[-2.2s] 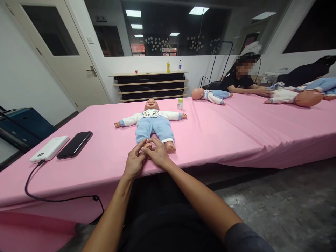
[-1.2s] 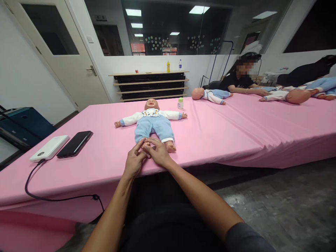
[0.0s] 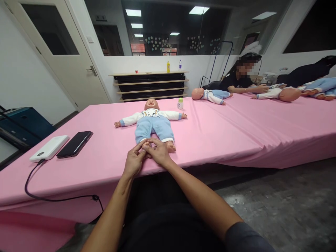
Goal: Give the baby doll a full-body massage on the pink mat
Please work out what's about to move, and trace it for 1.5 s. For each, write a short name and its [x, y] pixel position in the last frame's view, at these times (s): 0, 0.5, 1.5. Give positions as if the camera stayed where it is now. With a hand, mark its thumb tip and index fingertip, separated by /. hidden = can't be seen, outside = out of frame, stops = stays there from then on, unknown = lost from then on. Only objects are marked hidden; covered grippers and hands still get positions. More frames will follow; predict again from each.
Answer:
right hand: [145, 146]/[144, 142] [149, 143]/[144, 141] [149, 155]/[145, 145]

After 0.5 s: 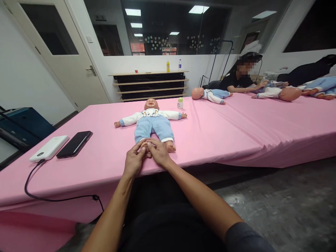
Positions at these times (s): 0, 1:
right hand: [148, 143]/[144, 141] [149, 155]/[145, 145]

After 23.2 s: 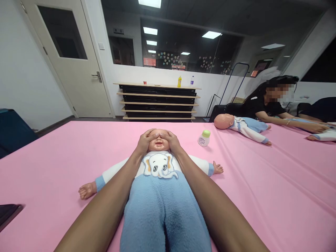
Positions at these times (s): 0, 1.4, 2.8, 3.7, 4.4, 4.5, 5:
left hand: [158, 134]/[157, 130] [153, 131]/[156, 130] [159, 148]/[153, 131] [157, 144]/[153, 131] stops

